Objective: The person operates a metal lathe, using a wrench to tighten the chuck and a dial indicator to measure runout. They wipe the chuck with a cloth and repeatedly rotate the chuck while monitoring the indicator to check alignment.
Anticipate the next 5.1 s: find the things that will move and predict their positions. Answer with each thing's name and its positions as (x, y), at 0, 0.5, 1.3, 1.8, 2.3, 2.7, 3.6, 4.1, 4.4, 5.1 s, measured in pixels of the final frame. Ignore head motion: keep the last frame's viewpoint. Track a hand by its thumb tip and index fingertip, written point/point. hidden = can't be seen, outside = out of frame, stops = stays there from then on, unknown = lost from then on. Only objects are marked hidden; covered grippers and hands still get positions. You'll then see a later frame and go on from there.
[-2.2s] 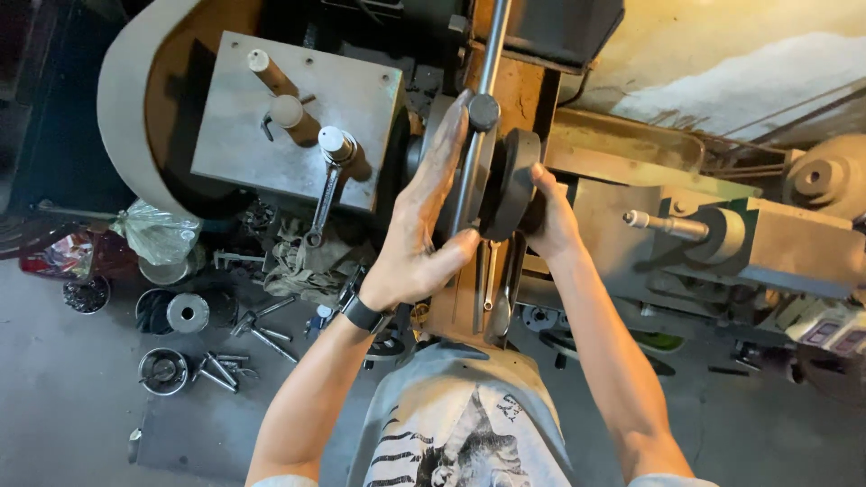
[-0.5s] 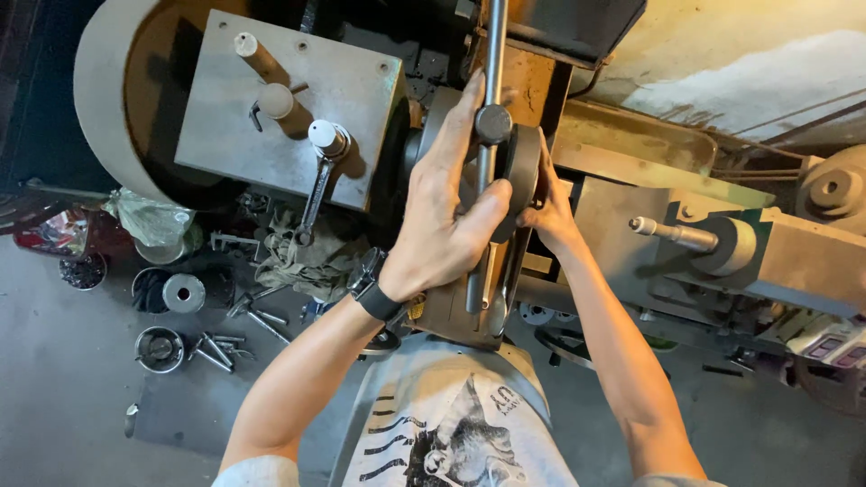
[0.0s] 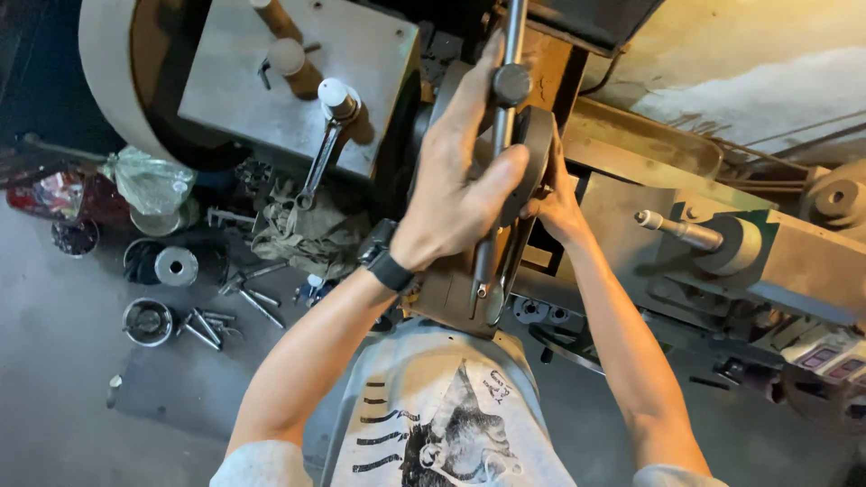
T-handle chuck key: (511, 85) (547, 79) (466, 63) (427, 15) (403, 30) (396, 112) (401, 126) (425, 124) (409, 118) (394, 130)
thick metal disc workpiece: (532, 162) (524, 156) (512, 146) (496, 126) (485, 128) (480, 141) (492, 144) (492, 143) (497, 149) (485, 154)
left hand: (513, 153)/(497, 52) (549, 156)/(520, 42) (426, 105)/outside (442, 53)/(362, 57) (304, 60)/(326, 100) (463, 159)/(465, 217) (423, 173)/(447, 207) (399, 154)/(399, 35) (385, 156)/(348, 195) (344, 71)/outside
right hand: (521, 213)/(556, 125) (566, 169)/(551, 157) (513, 187)/(529, 109) (503, 163)/(519, 85) (491, 160)/(512, 87) (459, 190)/(501, 107) (476, 195)/(513, 101) (478, 192)/(511, 105) (479, 192)/(523, 105) (483, 199)/(510, 105)

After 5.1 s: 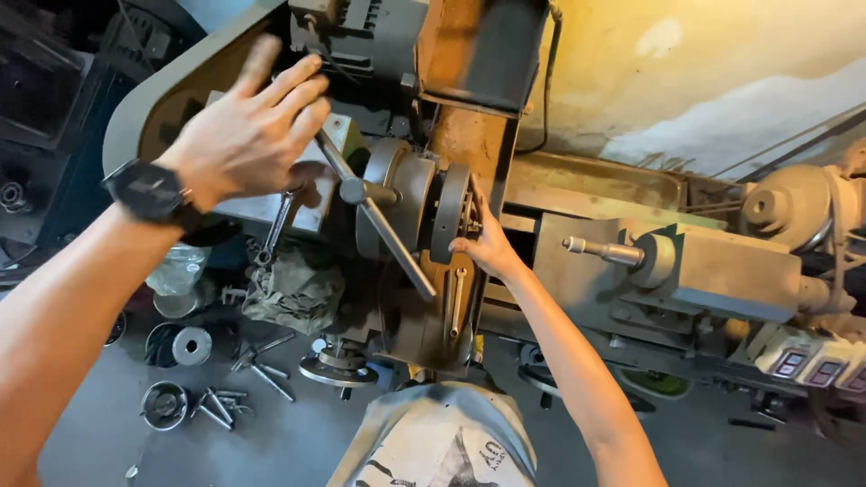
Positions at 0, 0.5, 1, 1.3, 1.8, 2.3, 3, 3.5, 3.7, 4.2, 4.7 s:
T-handle chuck key: (356, 192) (354, 198) (400, 174) (399, 183) (392, 177) (384, 152) (372, 170) (373, 177) (396, 179) (494, 350) (443, 357)
round steel lathe chuck: (396, 200) (396, 200) (396, 200) (396, 200) (396, 200) (396, 200) (396, 200) (396, 200) (396, 200) (389, 189) (418, 185)
thick metal disc workpiece: (452, 214) (454, 217) (457, 208) (457, 208) (457, 208) (457, 208) (457, 208) (457, 208) (452, 208) (439, 208) (469, 201)
left hand: (318, 152)/(320, 99) (322, 180)/(293, 141) (380, 179)/(323, 172) (399, 248)/(361, 244) (386, 189)/(365, 164) (378, 170)/(386, 167) (355, 174)/(293, 141) (350, 200)/(299, 212) (333, 207)/(291, 195) (373, 169)/(352, 139) (414, 147)/(395, 129)
right hand: (452, 251)/(475, 174) (448, 261)/(483, 187) (543, 128)/(533, 104) (511, 41)/(499, 33) (601, 198)/(586, 190) (533, 233)/(525, 221) (495, 141)/(484, 130) (407, 92)/(416, 70) (358, 229)/(362, 160) (471, 365)/(462, 355) (427, 378)/(429, 349)

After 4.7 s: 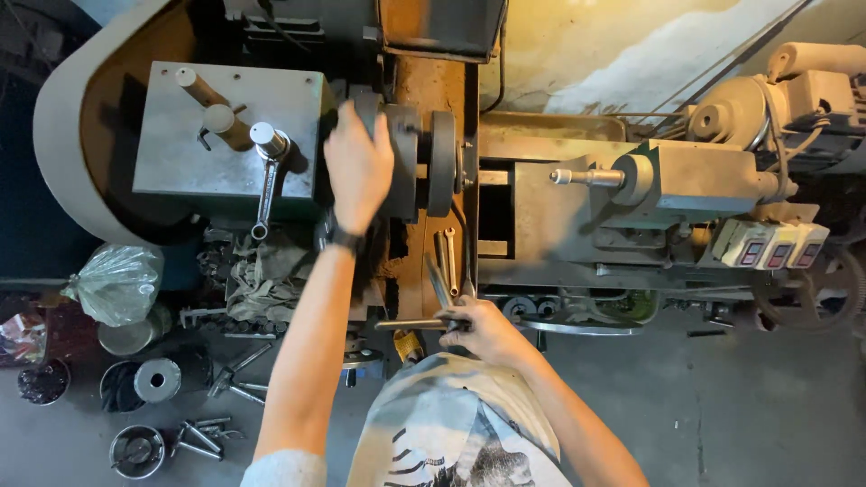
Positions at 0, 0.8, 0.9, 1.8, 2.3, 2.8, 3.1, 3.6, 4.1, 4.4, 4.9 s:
T-handle chuck key: (452, 322) (456, 323) (456, 320) (439, 284) (422, 293) (414, 270) stops
round steel lathe chuck: (391, 160) (388, 163) (389, 165) (397, 166) (364, 151) (364, 151) (364, 151) (364, 151) (364, 151) (330, 142) (348, 145)
thick metal disc workpiece: (445, 164) (443, 167) (442, 166) (449, 167) (424, 154) (424, 154) (424, 154) (424, 154) (424, 154) (395, 148) (409, 152)
dirty beige cloth: (264, 281) (264, 281) (264, 281) (264, 281) (264, 281) (48, 462) (305, 362) (558, 321) (509, 256) (495, 229) (477, 233)
left hand: (381, 121)/(357, 107) (381, 137)/(353, 101) (387, 112)/(358, 80) (387, 115)/(361, 97) (358, 276)/(343, 262) (23, 479)/(32, 414) (255, 341)/(221, 307) (561, 286)/(563, 248) (340, 65)/(325, 52) (332, 79)/(299, 80) (346, 231)/(318, 213)
right hand: (444, 344)/(438, 317) (451, 344)/(447, 314) (452, 341)/(447, 312) (429, 302)/(424, 280) (442, 304)/(437, 278) (302, 358)/(292, 302) (414, 331)/(416, 322) (609, 343)/(586, 278) (466, 240)/(467, 221) (397, 236)/(413, 201) (406, 235)/(419, 205)

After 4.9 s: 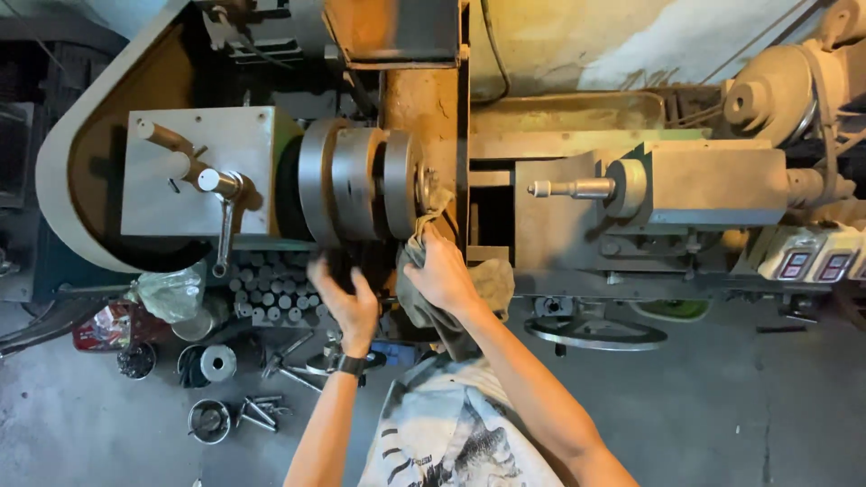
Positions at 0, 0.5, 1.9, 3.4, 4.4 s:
round steel lathe chuck: (341, 181) (343, 181) (348, 264) stops
thick metal disc workpiece: (403, 184) (401, 186) (400, 269) stops
dirty beige cloth: (453, 287) (449, 283) (315, 262) hidden hidden
dial indicator on magnetic stand: (295, 386) (295, 386) (295, 386) (295, 386) (413, 343)
left hand: (347, 264)/(316, 250) (332, 177)/(301, 153) (314, 270)/(269, 267) (440, 301)/(442, 299) (399, 276)/(393, 282)
right hand: (407, 265)/(421, 233) (408, 269)/(426, 226) (437, 373)/(425, 344) (437, 254)/(435, 251) (396, 289)/(388, 282)

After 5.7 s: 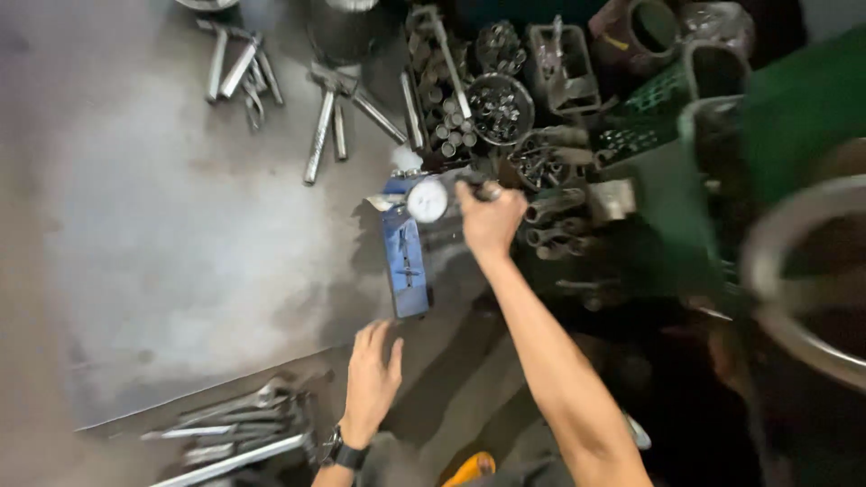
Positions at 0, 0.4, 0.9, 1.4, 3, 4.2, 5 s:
dial indicator on magnetic stand: (428, 202) (608, 223) (846, 313) (661, 299) (543, 279) (561, 258) (561, 258)
large spoked handwheel: (825, 291) (825, 291) (825, 291) (825, 291) (825, 291) (434, 442) (490, 444)
left hand: (400, 341)/(386, 319) (409, 340)/(404, 268) (503, 327)/(525, 276) (527, 318)/(548, 309) (490, 323)/(485, 317) (517, 365)/(523, 351) (535, 383)/(541, 369)
right hand: (457, 185)/(470, 193) (480, 278)/(476, 281) (575, 324)/(587, 330) (615, 329)/(606, 338) (622, 390)/(619, 388) (407, 457)/(415, 455) outside

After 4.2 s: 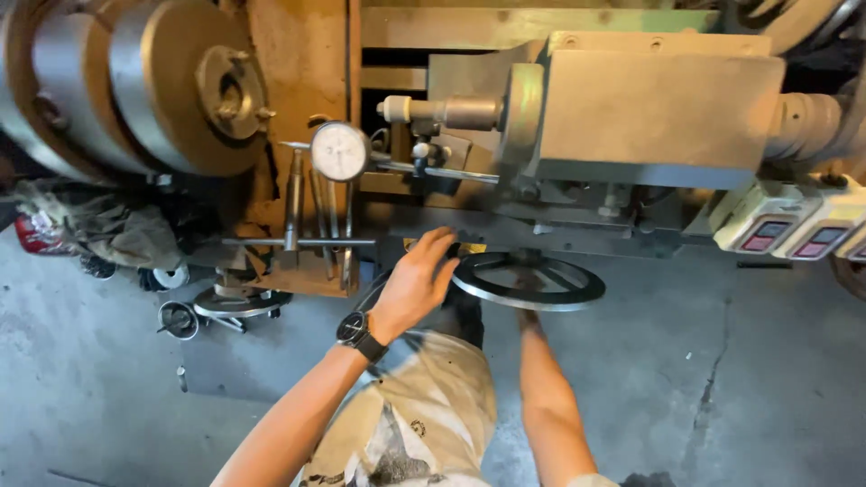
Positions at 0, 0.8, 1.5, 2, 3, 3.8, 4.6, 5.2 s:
dial indicator on magnetic stand: (340, 152) (340, 152) (316, 137) (335, 143) (275, 157) (255, 172) (112, 124) (112, 124)
large spoked handwheel: (528, 280) (542, 286) (474, 318) (474, 318) (474, 318) (474, 318) (474, 318) (521, 279)
left hand: (454, 262)/(453, 236) (472, 280)/(473, 250) (380, 188)/(380, 184) (387, 160)/(392, 144) (368, 170)/(365, 150) (367, 173)/(366, 157) (416, 239)/(411, 222) (473, 266)/(473, 240)
right hand: (538, 282)/(550, 267) (541, 334)/(544, 342) (405, 193)/(417, 139) (428, 183)/(423, 142) (383, 147)/(405, 123) (389, 159)/(404, 127) (625, 248)/(625, 250) (606, 277)/(604, 268)

